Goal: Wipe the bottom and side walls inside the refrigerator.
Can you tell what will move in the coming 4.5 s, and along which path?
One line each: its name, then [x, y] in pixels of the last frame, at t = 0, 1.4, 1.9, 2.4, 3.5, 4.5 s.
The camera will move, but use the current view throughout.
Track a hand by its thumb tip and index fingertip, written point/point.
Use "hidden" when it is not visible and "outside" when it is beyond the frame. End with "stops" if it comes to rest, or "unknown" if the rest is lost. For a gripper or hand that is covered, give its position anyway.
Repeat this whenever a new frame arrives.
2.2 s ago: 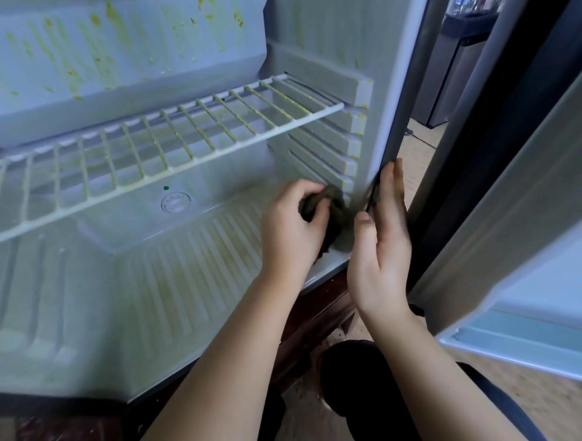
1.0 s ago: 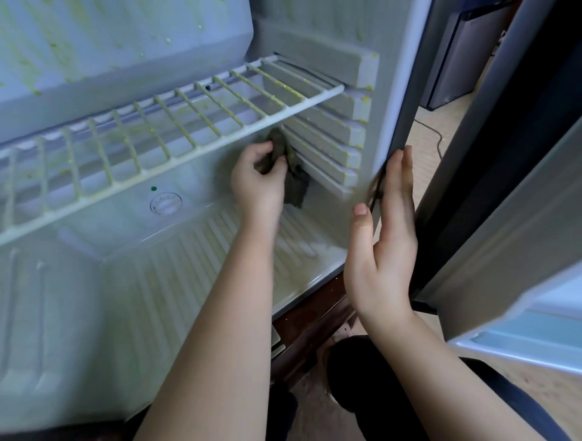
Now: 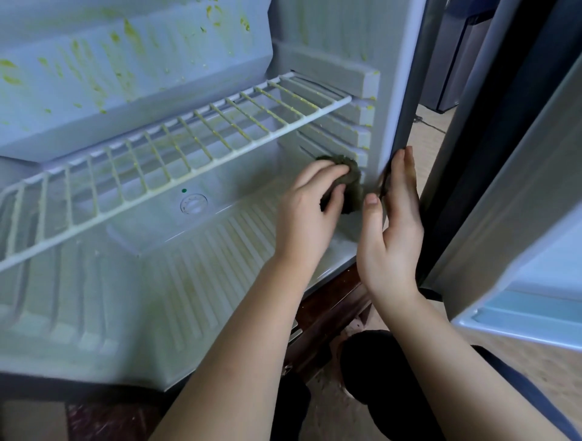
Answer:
dark gray cleaning cloth: [346, 183] [295, 231] [282, 220] [275, 236] [297, 143] [341, 170]
left hand: [332, 185]/[340, 168] [292, 187]/[281, 190] [257, 194]/[259, 181] [270, 194]/[280, 181] [290, 137]/[288, 115] [326, 153]/[328, 143]
right hand: [375, 195]/[400, 156] [342, 209]/[345, 197] [323, 224]/[323, 224] [300, 228]/[300, 219] [360, 206]/[401, 153] [360, 203]/[403, 149]

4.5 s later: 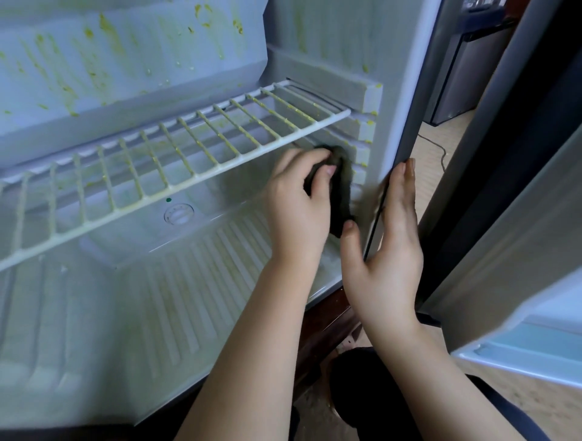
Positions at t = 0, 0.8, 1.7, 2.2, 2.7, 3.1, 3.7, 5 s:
dark gray cleaning cloth: [336, 186] [328, 234] [260, 238] [295, 250] [269, 249] [287, 160] [289, 137] [350, 199]
left hand: [321, 167]/[324, 157] [309, 204]/[325, 195] [228, 182]/[232, 189] [301, 260]/[290, 244] [264, 207]/[247, 217] [280, 148]/[266, 138] [299, 157]/[291, 122] [339, 182]/[334, 169]
right hand: [357, 223]/[404, 167] [377, 230]/[367, 198] [296, 248]/[297, 244] [306, 221]/[295, 215] [352, 220]/[356, 188] [355, 225]/[395, 168] [360, 228]/[396, 166] [364, 228]/[396, 164]

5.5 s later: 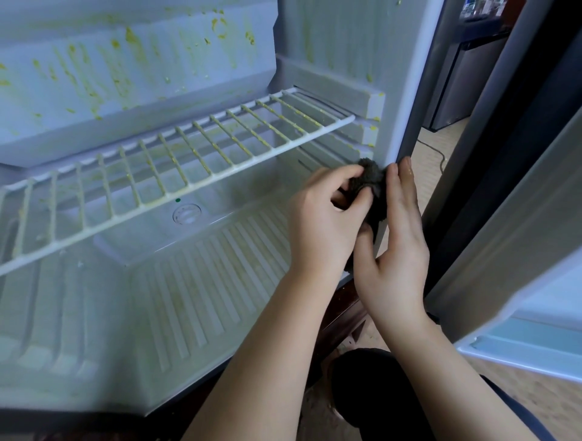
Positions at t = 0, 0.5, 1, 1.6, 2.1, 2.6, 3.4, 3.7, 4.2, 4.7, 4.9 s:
dark gray cleaning cloth: [368, 189] [336, 225] [356, 192] [280, 133] [278, 125] [321, 165] [304, 146] [357, 174] [364, 172] [332, 221] [313, 217]
left hand: [361, 189]/[361, 170] [336, 201]/[334, 188] [349, 183]/[348, 166] [300, 153]/[291, 125] [294, 156]/[285, 113] [318, 191]/[331, 143] [315, 168]/[318, 130] [349, 174]/[348, 151] [355, 172]/[357, 150] [318, 188]/[331, 176] [296, 176]/[300, 161]

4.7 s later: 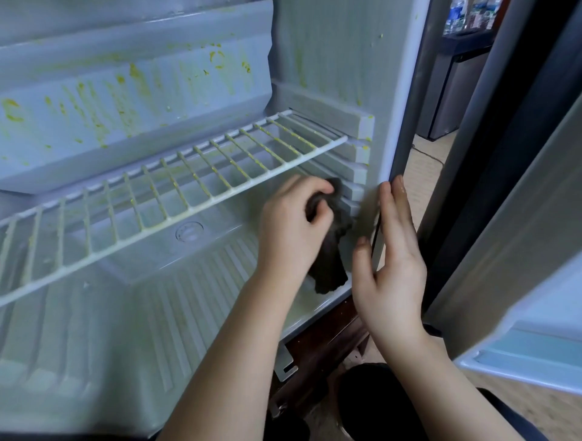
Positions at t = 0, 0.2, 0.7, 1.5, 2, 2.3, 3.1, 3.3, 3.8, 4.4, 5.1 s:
dark gray cleaning cloth: [331, 236] [312, 232] [295, 234] [317, 259] hidden hidden [325, 197] [311, 160] [363, 179] [372, 179] [305, 253]
left hand: [316, 205]/[328, 193] [294, 193]/[298, 179] [289, 174]/[281, 176] [319, 233]/[319, 209] unknown
right hand: [368, 240]/[388, 185] [367, 239]/[387, 185] [345, 238]/[344, 208] [332, 212]/[331, 207] [360, 225]/[377, 187] [361, 226]/[375, 188] [367, 226]/[381, 184] [369, 227]/[384, 182] [373, 227]/[401, 176] [380, 232]/[393, 180] [314, 249]/[320, 230]

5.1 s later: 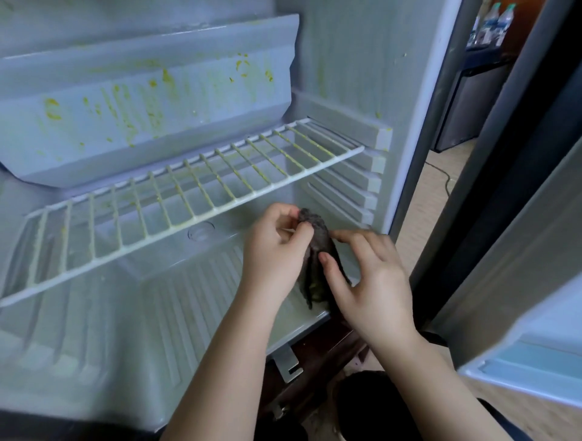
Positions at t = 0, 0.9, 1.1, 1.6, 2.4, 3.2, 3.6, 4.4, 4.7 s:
dark gray cleaning cloth: [316, 257] [327, 238] [334, 240] [362, 188] [339, 217] [365, 226] [366, 218] [350, 228] [352, 233]
left hand: [305, 222]/[306, 215] [334, 243]/[321, 235] [348, 258]/[331, 239] [361, 180]/[349, 176] [340, 189]/[328, 176] [364, 217]/[362, 206] [361, 215]/[359, 197] [342, 220]/[348, 203] [388, 248]/[395, 240]
right hand: [326, 253]/[332, 235] [336, 238]/[343, 231] [346, 234]/[352, 224] [386, 230]/[377, 214] [386, 234]/[393, 201] [390, 235]/[407, 193] [387, 234]/[405, 192] [385, 236]/[405, 194] [394, 245]/[406, 192]

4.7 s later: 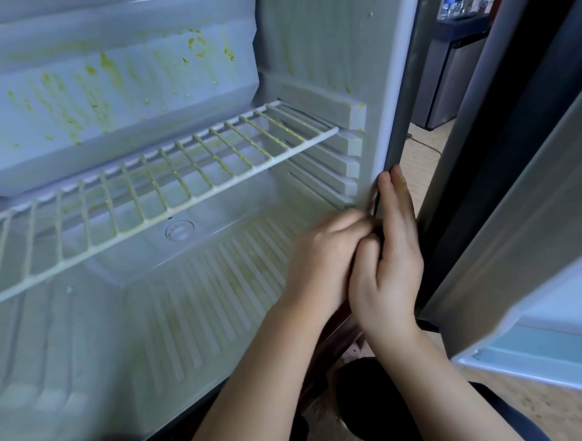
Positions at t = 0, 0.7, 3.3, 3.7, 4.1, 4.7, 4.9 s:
dark gray cleaning cloth: [335, 223] [340, 235] [286, 149] [322, 167] [360, 163] [360, 180] [362, 166]
left hand: [372, 237]/[379, 228] [343, 230]/[340, 224] [282, 138]/[273, 130] [327, 163]/[317, 149] [354, 158]/[338, 138] [345, 169]/[340, 144] [350, 163]/[350, 133]
right hand: [377, 233]/[388, 175] [369, 226]/[386, 177] [358, 229]/[389, 178] [358, 230]/[385, 178] [358, 228]/[386, 176] [365, 230]/[384, 178] [367, 228]/[382, 180]

